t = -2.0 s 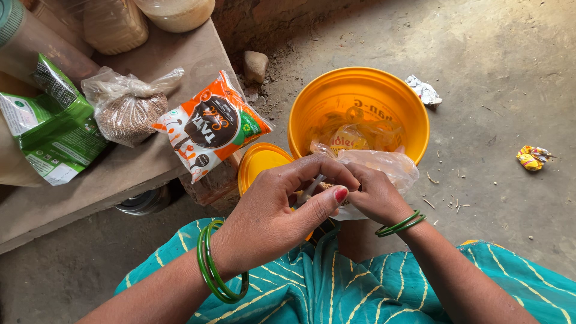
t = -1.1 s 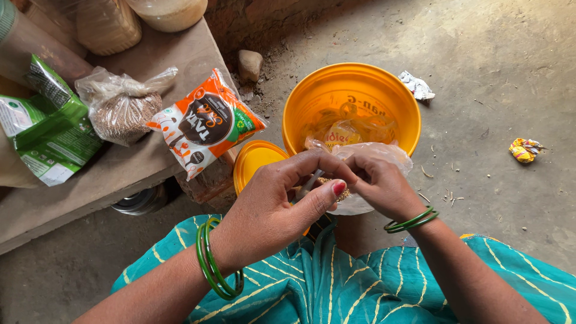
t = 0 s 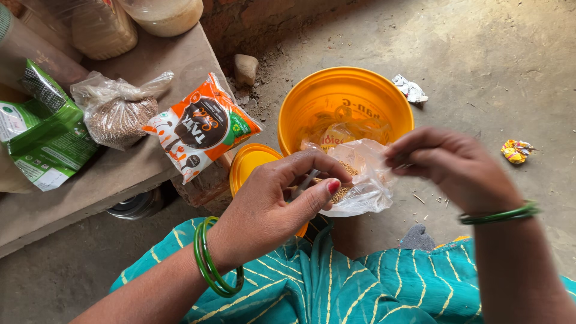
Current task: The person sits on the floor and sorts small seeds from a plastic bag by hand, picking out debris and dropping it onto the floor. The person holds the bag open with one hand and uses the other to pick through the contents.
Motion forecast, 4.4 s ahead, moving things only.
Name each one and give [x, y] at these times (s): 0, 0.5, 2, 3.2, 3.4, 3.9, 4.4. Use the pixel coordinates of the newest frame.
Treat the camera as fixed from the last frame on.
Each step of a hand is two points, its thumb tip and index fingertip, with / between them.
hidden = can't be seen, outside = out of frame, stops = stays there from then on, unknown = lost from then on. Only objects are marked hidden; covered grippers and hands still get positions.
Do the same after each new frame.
right hand: [420, 157]/[400, 151] [399, 169]/[384, 159] [347, 177]/[346, 172] [358, 175]/[343, 169] [355, 175]/[343, 170] [353, 176]/[348, 170] [448, 133]/[439, 121]

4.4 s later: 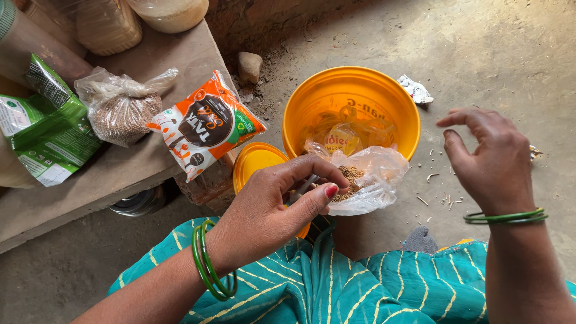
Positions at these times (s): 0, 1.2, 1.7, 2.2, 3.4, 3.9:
right hand: [451, 134]/[442, 122] [360, 174]/[353, 167] [361, 167]/[353, 162] [351, 177]/[344, 167] [367, 170]/[349, 165] [365, 171]/[350, 164]

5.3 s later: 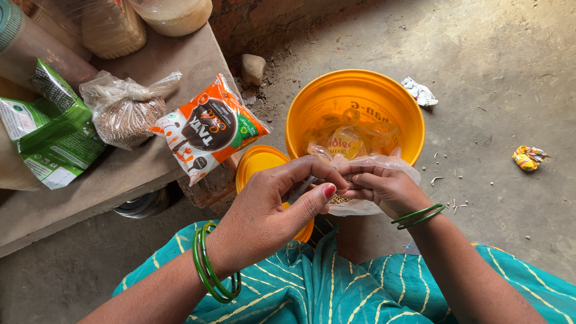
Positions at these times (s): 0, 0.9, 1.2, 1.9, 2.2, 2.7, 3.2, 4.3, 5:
left hand: [329, 193]/[340, 191] [329, 193]/[341, 188] [332, 192]/[340, 191] [332, 192]/[343, 190] [330, 193]/[341, 190] [329, 191]/[337, 189] [329, 192]/[338, 187] [334, 189]/[344, 185] [332, 178]/[344, 175]
right hand: [358, 177]/[344, 171] [349, 186]/[344, 177] [339, 193]/[338, 182] [343, 187]/[340, 177] [345, 186]/[338, 184] [458, 138]/[460, 135] [414, 162]/[416, 144] [372, 175]/[382, 152] [378, 192]/[383, 174]

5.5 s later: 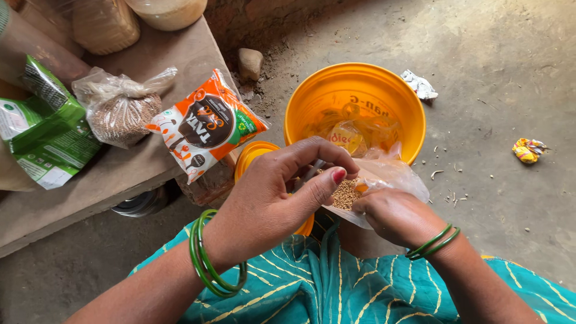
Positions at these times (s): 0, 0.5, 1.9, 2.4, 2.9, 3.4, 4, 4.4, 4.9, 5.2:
open clear plastic bag of seeds: [369, 187] [370, 185] [377, 173] [371, 191] [364, 202] [360, 202] [359, 202] [357, 205] [350, 206] [351, 203]
left hand: [339, 180]/[349, 174] [336, 175]/[346, 171] [368, 190]/[379, 178] [353, 173]/[366, 165] [345, 158]/[359, 152] [333, 157]/[346, 155] stops
right hand: [371, 215]/[358, 215] [354, 227]/[356, 208] [336, 177]/[333, 167] [336, 191]/[331, 178] [357, 191]/[341, 187] [358, 190]/[341, 187] [352, 196]/[341, 189] [349, 200]/[344, 185] [355, 191]/[341, 178] [355, 194]/[340, 178]

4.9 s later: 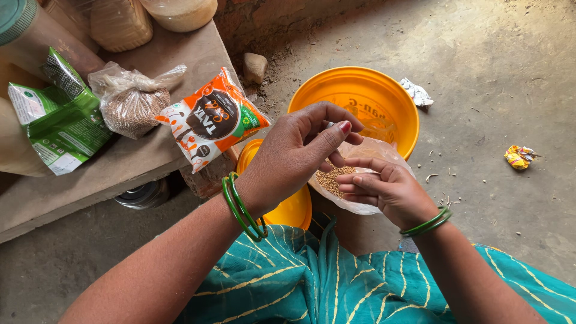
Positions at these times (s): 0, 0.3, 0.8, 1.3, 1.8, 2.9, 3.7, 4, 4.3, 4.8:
open clear plastic bag of seeds: [358, 175] [359, 172] [356, 174] [363, 174] [358, 169] [355, 173] [355, 163] [357, 156] [363, 153] [377, 143]
left hand: [345, 127]/[356, 129] [346, 126]/[357, 128] [347, 125]/[360, 128] [350, 121]/[363, 123] [362, 136]/[372, 127] [363, 123]/[371, 109] [358, 124]/[368, 113] [359, 132]/[375, 121] [369, 147]/[381, 132] [375, 157]/[383, 137]
right hand: [359, 174]/[346, 163] [360, 176]/[345, 163] [367, 174]/[356, 150] [374, 180]/[392, 128] [377, 145]/[380, 135] [353, 155]/[363, 126] [383, 154]/[383, 146] [386, 143]/[385, 135] [393, 148]/[396, 130] [366, 164]/[363, 154]

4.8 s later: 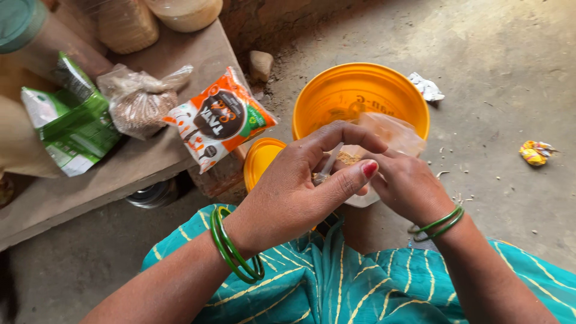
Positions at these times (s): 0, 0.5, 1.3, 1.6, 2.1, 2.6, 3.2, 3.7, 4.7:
open clear plastic bag of seeds: [373, 156] [362, 155] [370, 164] [369, 167] [366, 162] [354, 157] [362, 167] [363, 170] [378, 165]
left hand: [371, 171]/[380, 150] [370, 172]/[382, 154] [363, 162]/[375, 148] [356, 163]/[365, 150] [365, 165]/[378, 150] [362, 166]/[375, 151] [357, 160]/[369, 146] [355, 157]/[367, 144] [363, 153]/[370, 144]
right hand: [367, 170]/[364, 161] [336, 169]/[329, 160] [360, 170]/[361, 159] [449, 143]/[439, 130] [341, 172]/[333, 162] [323, 173]/[320, 161] [360, 167]/[346, 169] [369, 173]/[358, 172] [472, 155]/[448, 145]

